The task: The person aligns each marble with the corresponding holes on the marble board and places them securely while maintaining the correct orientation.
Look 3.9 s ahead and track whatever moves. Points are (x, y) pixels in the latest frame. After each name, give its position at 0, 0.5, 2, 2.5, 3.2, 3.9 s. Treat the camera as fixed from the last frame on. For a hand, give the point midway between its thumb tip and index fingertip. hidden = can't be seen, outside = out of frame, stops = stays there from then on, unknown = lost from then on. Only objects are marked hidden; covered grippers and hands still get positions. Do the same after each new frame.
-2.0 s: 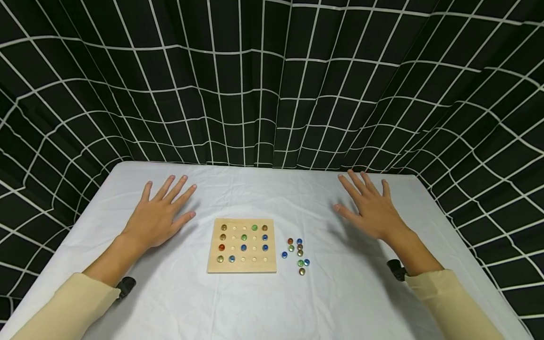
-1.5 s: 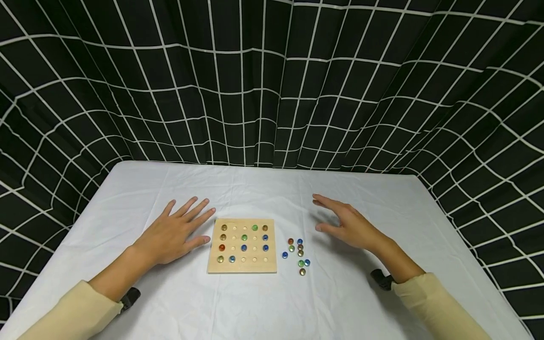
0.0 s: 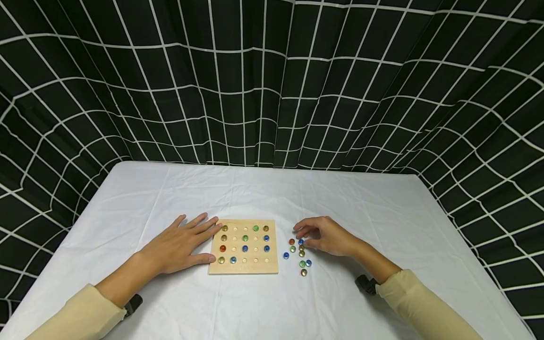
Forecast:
blue glass marble: (301, 243) (301, 243) (271, 258) (267, 260) stops
right hand: (303, 239) (303, 240) (275, 257) (270, 260) (284, 238) (293, 236)

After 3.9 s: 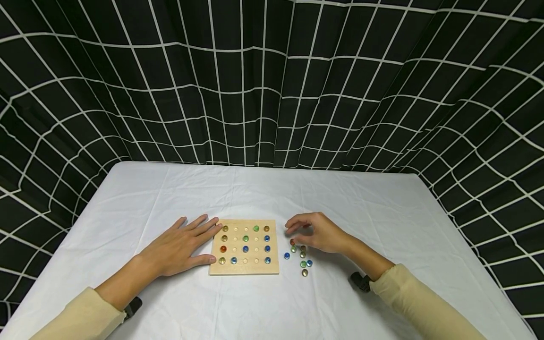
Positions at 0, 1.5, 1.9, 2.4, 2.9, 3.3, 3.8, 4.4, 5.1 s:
red-orange glass marble: (292, 243) (293, 242) (290, 241) (278, 245) (266, 250) (258, 255) (257, 260) stops
right hand: (294, 236) (294, 240) (293, 238) (281, 242) (269, 249) (260, 255) (258, 259) (272, 242) (302, 242)

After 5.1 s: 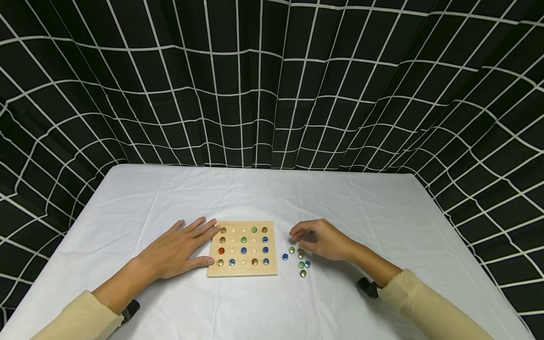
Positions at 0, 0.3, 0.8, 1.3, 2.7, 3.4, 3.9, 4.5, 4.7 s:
amber glass marble: (301, 249) (301, 249) (301, 249) (299, 248) (261, 245) (254, 250) stops
right hand: (299, 242) (302, 246) (303, 248) (302, 246) (265, 244) (256, 246) (257, 247) (288, 237) (297, 241)

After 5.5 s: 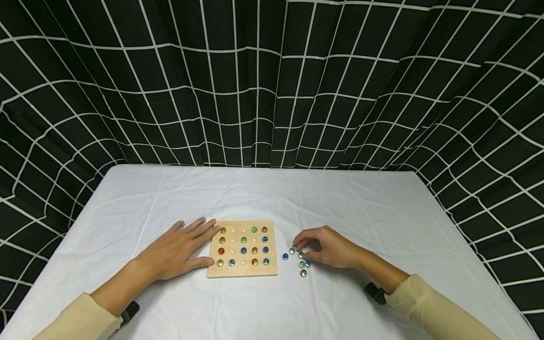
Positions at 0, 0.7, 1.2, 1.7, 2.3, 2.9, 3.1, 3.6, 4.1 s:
olive-gold glass marble: (301, 255) (299, 253) (292, 246) (280, 242) (259, 239) (255, 239) stops
right hand: (303, 254) (301, 250) (294, 243) (283, 239) (262, 237) (258, 236) (257, 237) (268, 234) (294, 230)

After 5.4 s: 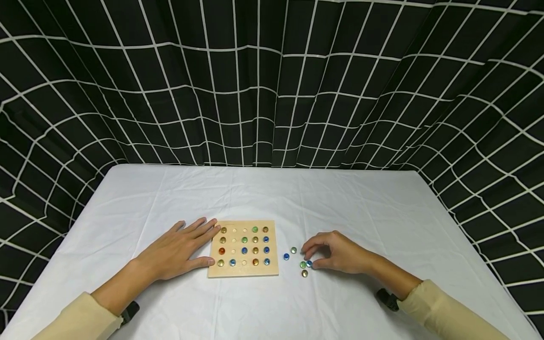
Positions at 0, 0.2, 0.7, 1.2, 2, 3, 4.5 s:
light blue glass marble: (309, 263) (309, 263) (305, 261) (296, 259) (272, 256) (249, 260) (244, 263)
right hand: (311, 261) (311, 261) (308, 259) (299, 257) (275, 253) (252, 259) (272, 248)

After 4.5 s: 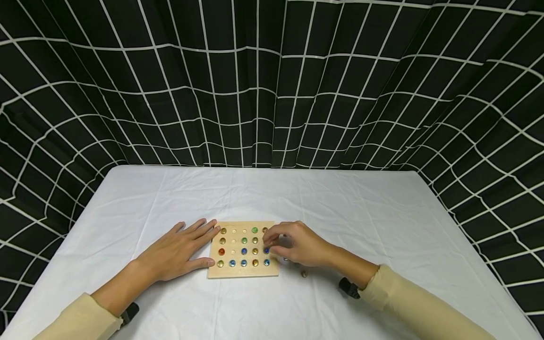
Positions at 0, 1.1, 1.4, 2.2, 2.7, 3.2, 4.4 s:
bronze glass marble: (304, 274) (304, 274) (304, 275) (302, 270) (288, 264) (273, 259) (239, 253)
right hand: (271, 248) (306, 268) (307, 272) (304, 268) (292, 263) (276, 258) (242, 251)

